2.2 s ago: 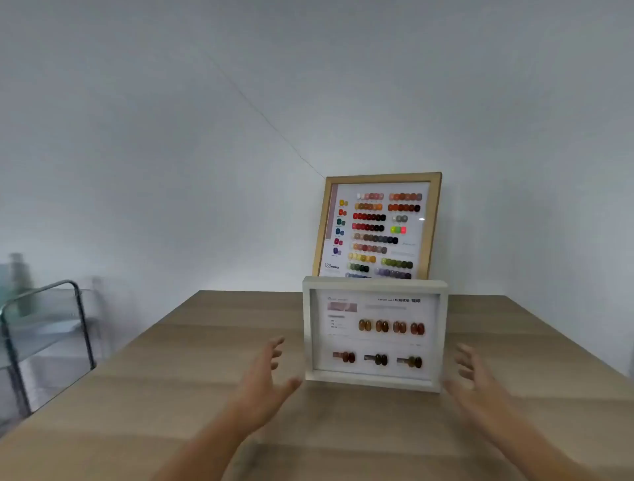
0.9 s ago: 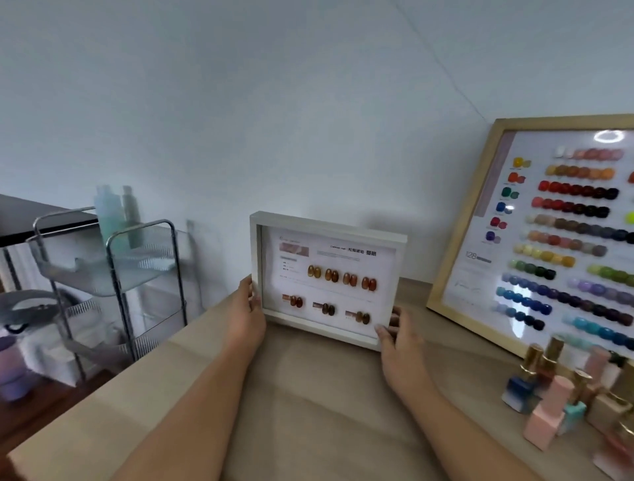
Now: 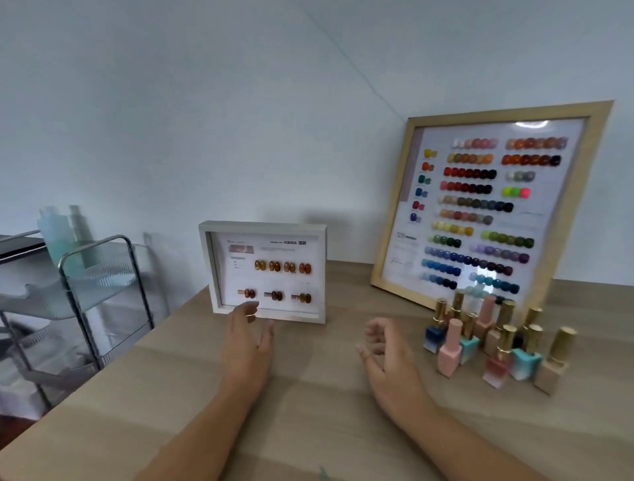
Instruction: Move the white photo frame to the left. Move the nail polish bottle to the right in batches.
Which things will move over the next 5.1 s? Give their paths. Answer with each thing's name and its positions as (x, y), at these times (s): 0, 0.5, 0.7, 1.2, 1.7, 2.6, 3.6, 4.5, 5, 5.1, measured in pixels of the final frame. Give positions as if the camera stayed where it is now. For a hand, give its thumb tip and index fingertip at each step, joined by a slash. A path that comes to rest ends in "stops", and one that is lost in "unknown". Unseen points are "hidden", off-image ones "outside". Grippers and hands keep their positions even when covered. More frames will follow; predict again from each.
pink nail polish bottle: (450, 352) (450, 352) (454, 347) (589, 393) outside outside stops
beige nail polish bottle: (553, 364) (553, 364) (558, 361) outside outside outside stops
red nail polish bottle: (498, 361) (498, 361) (498, 361) (498, 361) (498, 361) (498, 361) (501, 360) outside stops
turquoise nail polish bottle: (526, 357) (526, 357) (526, 357) (526, 357) (526, 357) (526, 357) (530, 364) outside outside outside
left hand: (269, 322)/(257, 301) (466, 367)/(432, 332) (464, 361)/(444, 340) (601, 417)/(589, 386) outside outside (508, 368)/(496, 355) outside outside outside
right hand: (355, 344)/(359, 326) (557, 372)/(595, 351) (538, 381)/(555, 355) (630, 376)/outside outside outside (531, 372)/(523, 350) outside outside outside

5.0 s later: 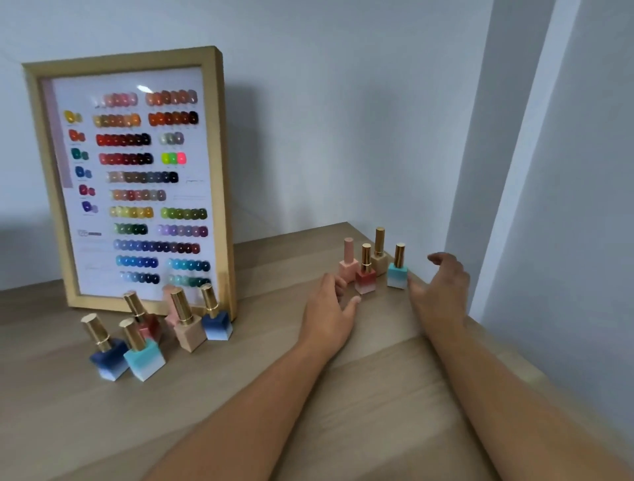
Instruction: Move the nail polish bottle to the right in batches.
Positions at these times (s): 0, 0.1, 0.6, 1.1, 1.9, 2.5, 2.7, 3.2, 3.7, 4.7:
turquoise nail polish bottle: (142, 354) (142, 354) (142, 354) (150, 345) (343, 296) (375, 288) stops
dark blue nail polish bottle: (215, 317) (215, 317) (215, 317) (218, 316) (421, 287) stops
dark blue nail polish bottle: (107, 352) (107, 352) (107, 352) (107, 352) (107, 352) (107, 352) (107, 352) (107, 352) (108, 347) (302, 303)
beige nail polish bottle: (187, 323) (187, 323) (187, 323) (187, 323) (187, 323) (187, 323) (187, 323) (187, 323) (189, 320) (379, 300)
left hand: (360, 296)/(349, 286) (349, 308)/(339, 298) (149, 370)/(127, 359) (146, 357)/(134, 346) (342, 306)/(339, 298) (374, 297)/(370, 287) (366, 304)/(357, 291) (239, 355)/(231, 349) (120, 362)/(90, 343) (314, 314)/(306, 303)
right hand: (411, 274)/(430, 255) (408, 278)/(423, 261) (220, 337)/(229, 306) (218, 328)/(226, 312) (416, 298)/(422, 288) (415, 300)/(421, 281) (421, 299)/(440, 282) (279, 340)/(287, 321) (170, 343)/(200, 305) (359, 312)/(379, 292)

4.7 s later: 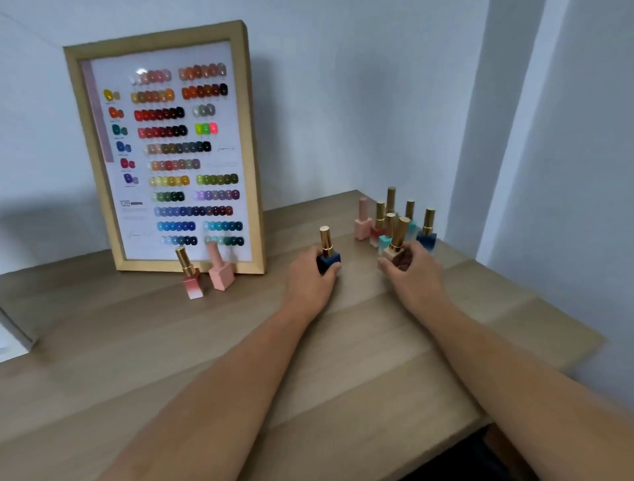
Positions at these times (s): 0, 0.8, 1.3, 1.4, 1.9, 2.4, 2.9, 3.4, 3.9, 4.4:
dark blue nail polish bottle: (328, 253) (360, 243) stops
beige nail polish bottle: (395, 248) (414, 248) stops
red nail polish bottle: (190, 278) (190, 278) (190, 278) (190, 278) (193, 271) (182, 275) (261, 274) (376, 260) (386, 254) (381, 250)
pink nail polish bottle: (219, 269) (219, 269) (219, 269) (219, 269) (218, 267) (224, 263) (317, 265) (446, 259) (452, 253) (454, 258)
left hand: (339, 261)/(331, 253) (368, 253)/(354, 239) (291, 281)/(284, 269) (257, 286)/(249, 275) (202, 283)/(174, 267) (196, 281)/(186, 274) (277, 284)/(268, 265) (392, 271)/(383, 253) (397, 265)/(382, 242) (303, 273)/(287, 253)
right hand: (379, 256)/(395, 240) (409, 250)/(432, 233) (317, 281)/(325, 262) (287, 289)/(293, 271) (212, 276)/(223, 248) (219, 272)/(225, 258) (308, 275)/(315, 256) (434, 263)/(443, 251) (440, 256)/(458, 234) (351, 267)/(360, 240)

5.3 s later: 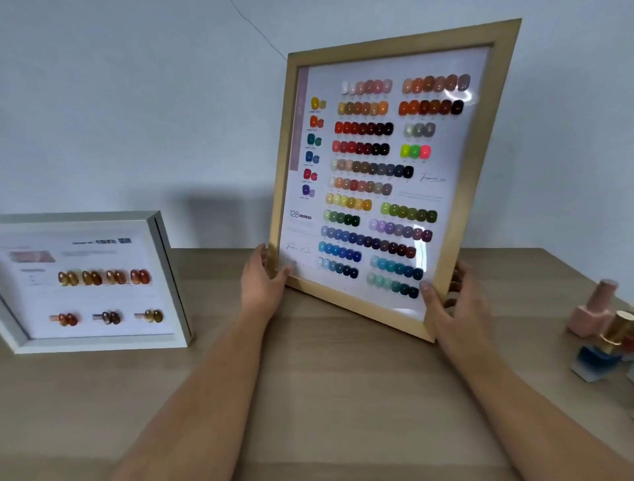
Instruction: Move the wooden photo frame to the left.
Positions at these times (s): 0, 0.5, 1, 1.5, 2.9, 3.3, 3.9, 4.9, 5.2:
wooden photo frame: (374, 183) (373, 180) (363, 173) (353, 177) (349, 176) (348, 173) (348, 174) (348, 172) (339, 176)
left hand: (291, 263)/(263, 243) (274, 265)/(265, 248) (266, 272)/(253, 252) (269, 267)/(258, 250) (275, 257)/(262, 242) (271, 262)/(262, 244) (273, 260)/(264, 244) (274, 255)/(259, 221) (282, 262)/(254, 235)
right hand: (421, 283)/(443, 260) (430, 281)/(449, 256) (429, 260)/(445, 240) (421, 246)/(433, 228) (414, 250)/(426, 234) (417, 257)/(426, 236) (415, 254)/(429, 236) (420, 250)/(436, 218) (423, 255)/(441, 225)

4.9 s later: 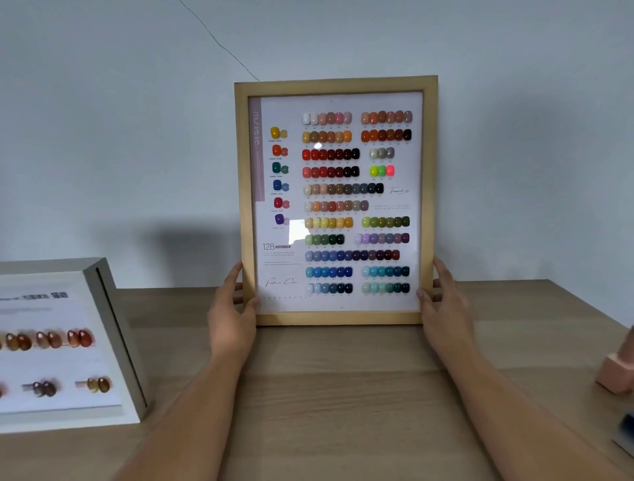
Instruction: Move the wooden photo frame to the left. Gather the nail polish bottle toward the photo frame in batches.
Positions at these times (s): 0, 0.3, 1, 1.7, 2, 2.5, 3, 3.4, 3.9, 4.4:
pink nail polish bottle: (618, 367) (618, 367) (618, 367) outside (630, 356) (592, 296) (574, 301) (570, 301) (574, 294) (574, 292)
pink nail polish bottle: hidden hidden outside outside outside outside (614, 304) (600, 304) (588, 296) (585, 293)
left hand: (254, 297)/(237, 259) (263, 306)/(231, 276) (539, 330)/(524, 293) outside outside (583, 266)/(595, 262) (576, 285)/(579, 269) (563, 310)/(554, 299) (570, 302)/(558, 295) (570, 301)/(553, 288)
right hand: (419, 288)/(434, 252) (423, 295)/(441, 261) outside outside outside outside (600, 291)/(603, 268) (606, 319)/(600, 299) (589, 308)/(586, 290) (590, 304)/(587, 285)

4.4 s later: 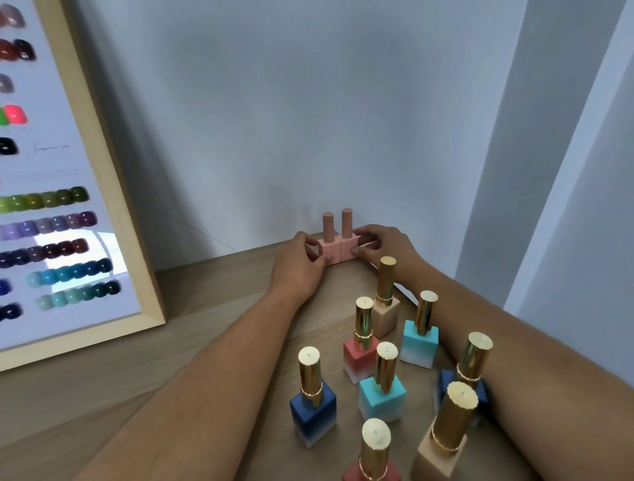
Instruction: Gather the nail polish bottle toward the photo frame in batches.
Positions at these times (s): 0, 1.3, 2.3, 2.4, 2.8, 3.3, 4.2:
pink nail polish bottle: (330, 242) (326, 226) stops
dark blue nail polish bottle: (469, 377) (471, 383) (359, 254) (358, 254) (358, 254) (354, 247) (350, 244)
dark blue nail polish bottle: (313, 402) (305, 407) (334, 263) (335, 263) (333, 258) (335, 250) (332, 246)
left hand: (330, 252)/(318, 241) (306, 365)/(311, 356) (332, 237)/(336, 223) (334, 245)/(334, 227) (335, 267)/(325, 251) (339, 257)/(325, 244) (335, 253)/(312, 241)
right hand: (351, 250)/(352, 230) (472, 357)/(459, 342) (363, 233)/(350, 220) (361, 235)/(347, 216) (360, 257)/(362, 239) (364, 258)/(363, 235) (357, 254)/(361, 230)

